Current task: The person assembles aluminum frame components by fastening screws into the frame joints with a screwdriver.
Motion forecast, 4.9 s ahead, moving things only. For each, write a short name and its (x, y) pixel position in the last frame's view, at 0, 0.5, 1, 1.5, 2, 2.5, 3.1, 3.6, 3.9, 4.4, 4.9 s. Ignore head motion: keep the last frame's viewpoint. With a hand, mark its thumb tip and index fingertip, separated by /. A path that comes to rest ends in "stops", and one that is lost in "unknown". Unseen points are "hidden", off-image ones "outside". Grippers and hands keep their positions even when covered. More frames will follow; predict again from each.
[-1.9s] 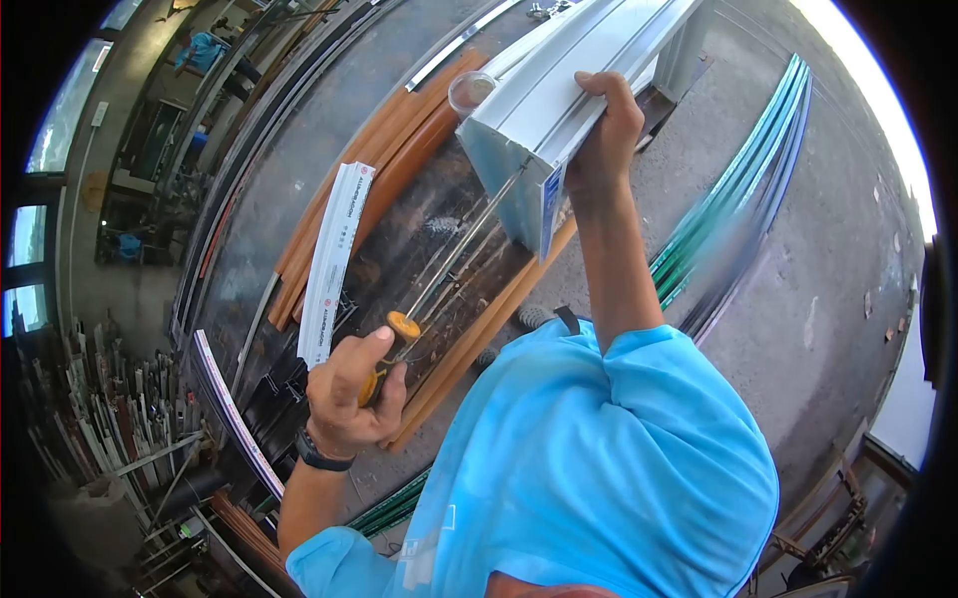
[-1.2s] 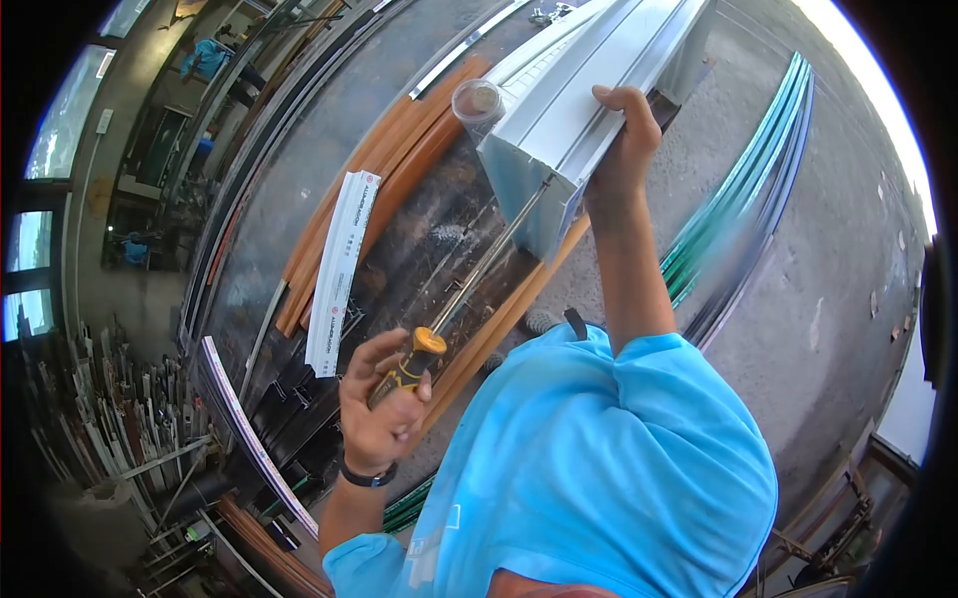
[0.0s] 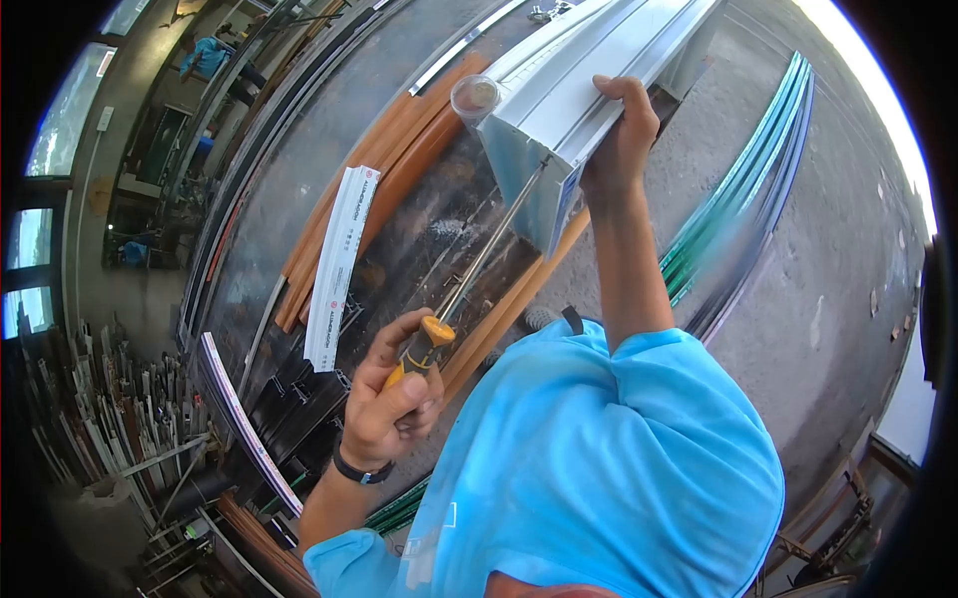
yellow and black screwdriver: (437, 330) (427, 328) (416, 319) (409, 322) (412, 313) (417, 311) (420, 327) (433, 335) (435, 328) (426, 323) (437, 326)
left hand: (431, 373)/(411, 308) (412, 371)/(409, 311) (417, 360)/(399, 304) (418, 373)/(390, 315) (412, 358)/(389, 302) (410, 352)/(392, 296) (405, 388)/(405, 314) (418, 371)/(394, 309) (432, 364)/(406, 310) (429, 384)/(409, 314) (429, 353)/(404, 293)

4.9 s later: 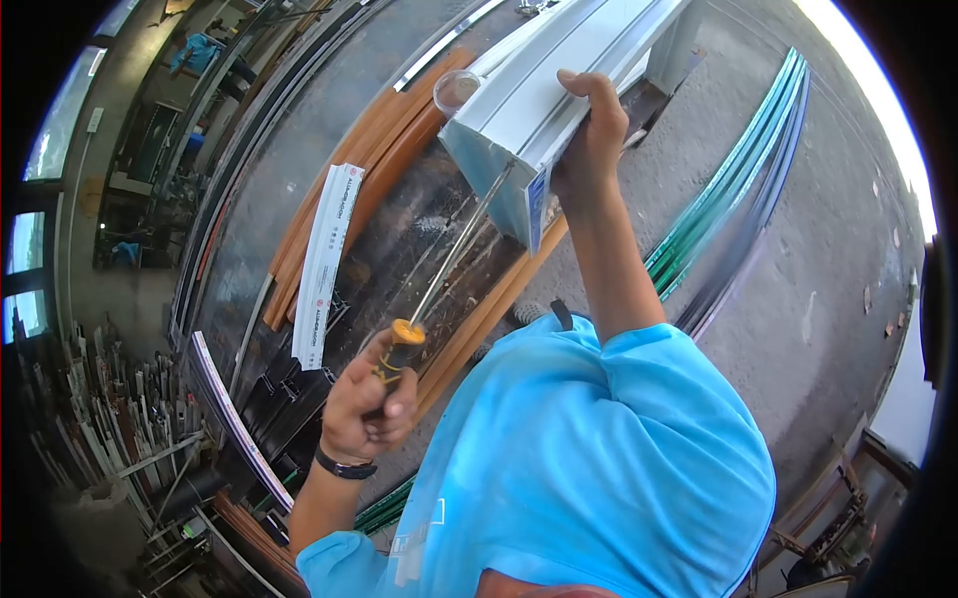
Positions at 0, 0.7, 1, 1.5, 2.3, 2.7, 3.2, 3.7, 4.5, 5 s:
yellow and black screwdriver: (407, 333) (366, 298) (385, 318) (338, 348) (368, 326) (362, 342) (371, 338) (382, 324) (363, 306) (358, 294)
white three-sided aluminum frame: (561, 67) (577, 58) (570, 56) (561, 64) (570, 61) (582, 69) (578, 68) (559, 51) (562, 43) (546, 39)
left hand: (401, 359)/(373, 302) (366, 330)/(341, 285) (367, 351)/(368, 301) (346, 357)/(336, 331) (332, 364)/(354, 308) (361, 380)/(331, 328) (374, 374)/(347, 322) (359, 378)/(362, 310) (360, 336)/(334, 285) (360, 330)/(335, 276)
right hand: (571, 67)/(545, 68) (558, 72)/(530, 70) (565, 73)/(527, 77) (554, 99)/(516, 84) (555, 75)/(524, 62) (571, 91)/(555, 68) (573, 85)/(553, 66) (559, 66)/(532, 59) (548, 60)/(525, 56) (535, 53)/(515, 49)

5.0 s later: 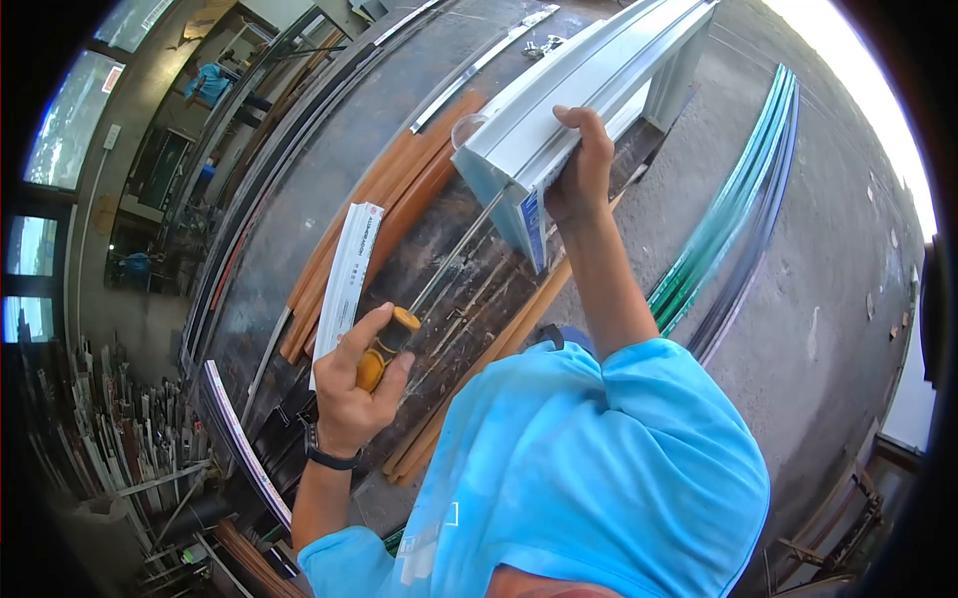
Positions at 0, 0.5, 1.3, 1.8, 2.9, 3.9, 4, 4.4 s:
yellow and black screwdriver: (404, 320) (401, 312) (386, 302) (390, 308) (389, 299) (387, 364) (385, 364) (403, 355)
white three-sided aluminum frame: (569, 93) (575, 88) (582, 93) (586, 89) (582, 80) (592, 115) (601, 105) (608, 122)
left hand: (404, 355)/(386, 302) (395, 351)/(380, 292) (375, 333)/(373, 290) (384, 343)/(371, 295) (372, 337)/(366, 290) (392, 375)/(377, 364) (394, 370)/(373, 358) (506, 293)/(465, 264)
right hand: (561, 107)/(540, 101) (565, 106)/(545, 100) (560, 110)/(543, 99) (569, 109)/(548, 101) (565, 105)/(544, 93) (577, 110)/(554, 97) (607, 112)/(570, 107) (685, 141)/(706, 145)

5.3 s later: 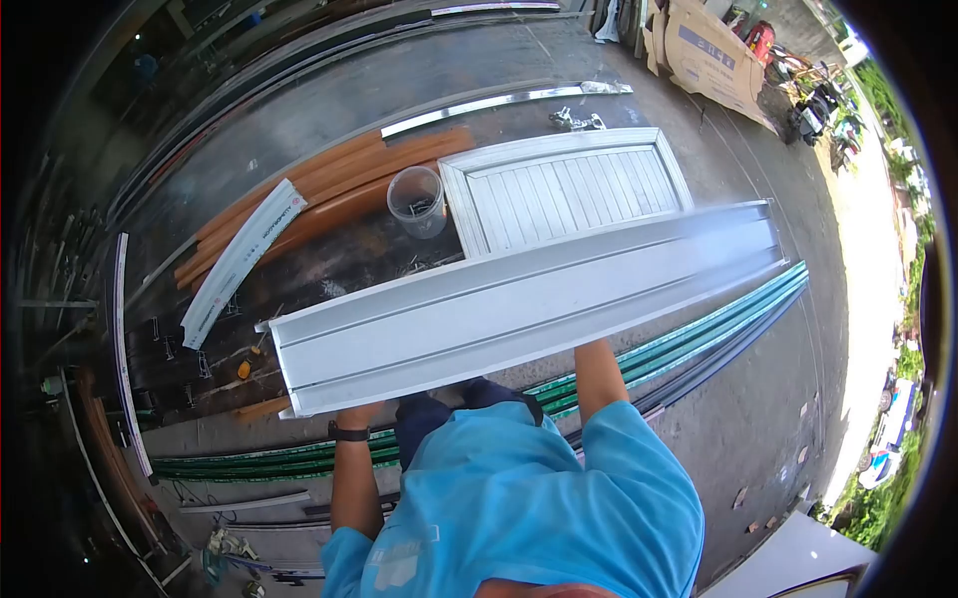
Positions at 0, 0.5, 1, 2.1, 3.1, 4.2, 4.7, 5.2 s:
white three-sided aluminum frame: (531, 306) (526, 309) (504, 244) (451, 341) (453, 306) (470, 317) (456, 308) (486, 306)
left hand: (380, 373)/(376, 354) (373, 380)/(371, 362) (394, 355)/(380, 332) (299, 418)/(327, 414) (362, 359)/(351, 353) (339, 391)/(331, 344) (339, 374)/(337, 336) (232, 366)/(221, 341)
right hand: (585, 250)/(581, 241) (586, 240)/(579, 233) (662, 266)/(693, 259) (668, 307)/(643, 314) (579, 276)/(596, 261) (490, 317)/(532, 313) (484, 301)/(527, 292) (399, 411)/(412, 396)

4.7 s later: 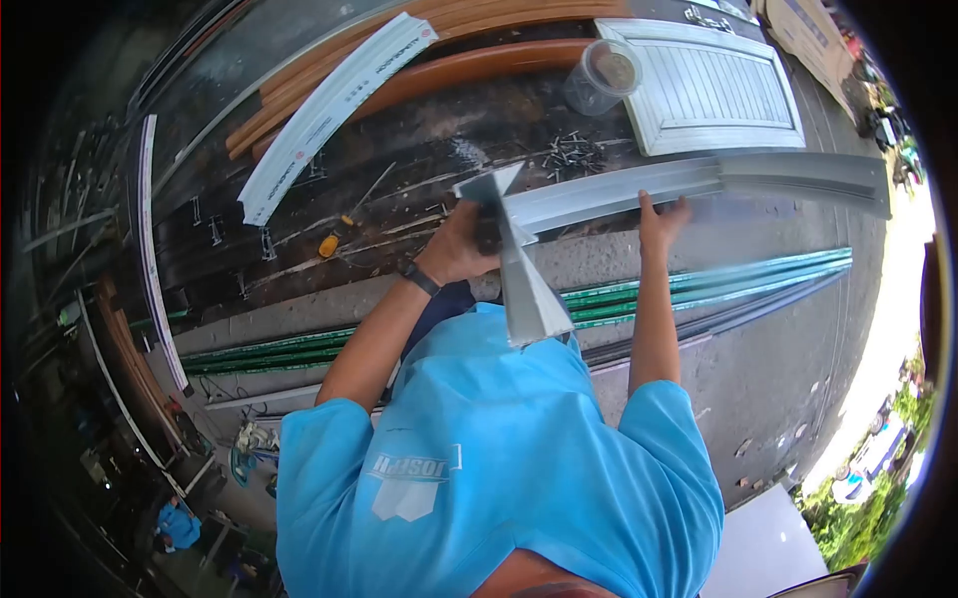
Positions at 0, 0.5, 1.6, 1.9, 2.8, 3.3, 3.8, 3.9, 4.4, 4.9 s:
white three-sided aluminum frame: (614, 194) (646, 201) (651, 208) (644, 194) (600, 166) (727, 152) (696, 188) (698, 190) (704, 203) (704, 203)
left hand: (503, 250)/(499, 203) (382, 235)/(368, 197) (383, 237)/(382, 215) (448, 205)/(476, 237) (641, 88)/(639, 18) (473, 225)/(449, 149) (517, 279)/(481, 194) (517, 288)/(455, 195) (359, 230)/(327, 185) (333, 245)/(325, 226)
right hand: (643, 193)/(680, 196) (542, 298)/(554, 282) (608, 239)/(620, 238) (644, 156)/(683, 206) unknown

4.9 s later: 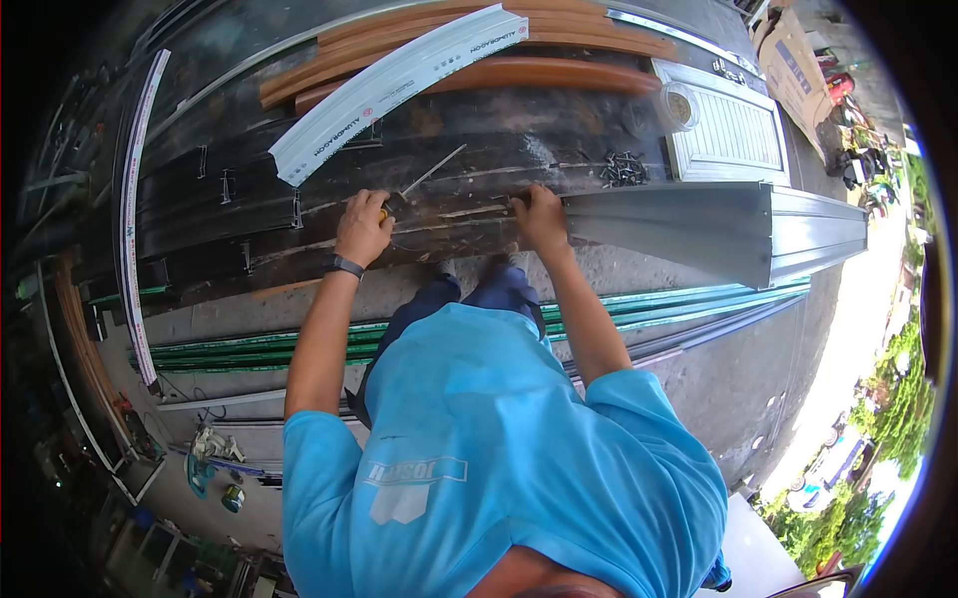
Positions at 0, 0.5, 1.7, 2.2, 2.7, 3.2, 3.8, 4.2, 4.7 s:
yellow and black screwdriver: (397, 200) (389, 211) (430, 229) (461, 216) (566, 223) (586, 229) (587, 214) (599, 197) (593, 216)
white three-sided aluminum frame: (763, 232) (763, 232) (763, 232) (763, 232) (763, 232) (763, 232) (763, 232) (763, 232) (798, 225)
small metal screw: hidden hidden (606, 190) (642, 193) (745, 209) (749, 214) (760, 213) (800, 231) (810, 244)
left hand: (390, 220)/(385, 197) (382, 228)/(379, 208) (404, 252)/(433, 205) (412, 234)/(470, 199) (485, 265)/(557, 193) (509, 271)/(582, 198) (493, 256)/(530, 175) (510, 238)/(536, 169) (517, 237)/(557, 186)
right hand: (518, 200)/(524, 196) (518, 203)/(516, 193) (611, 206)/(607, 187) (655, 204)/(655, 181) (750, 225)/(735, 184) (755, 231)/(743, 191) (743, 223)/(743, 184) (706, 435)/(721, 374) (787, 170)/(765, 189)

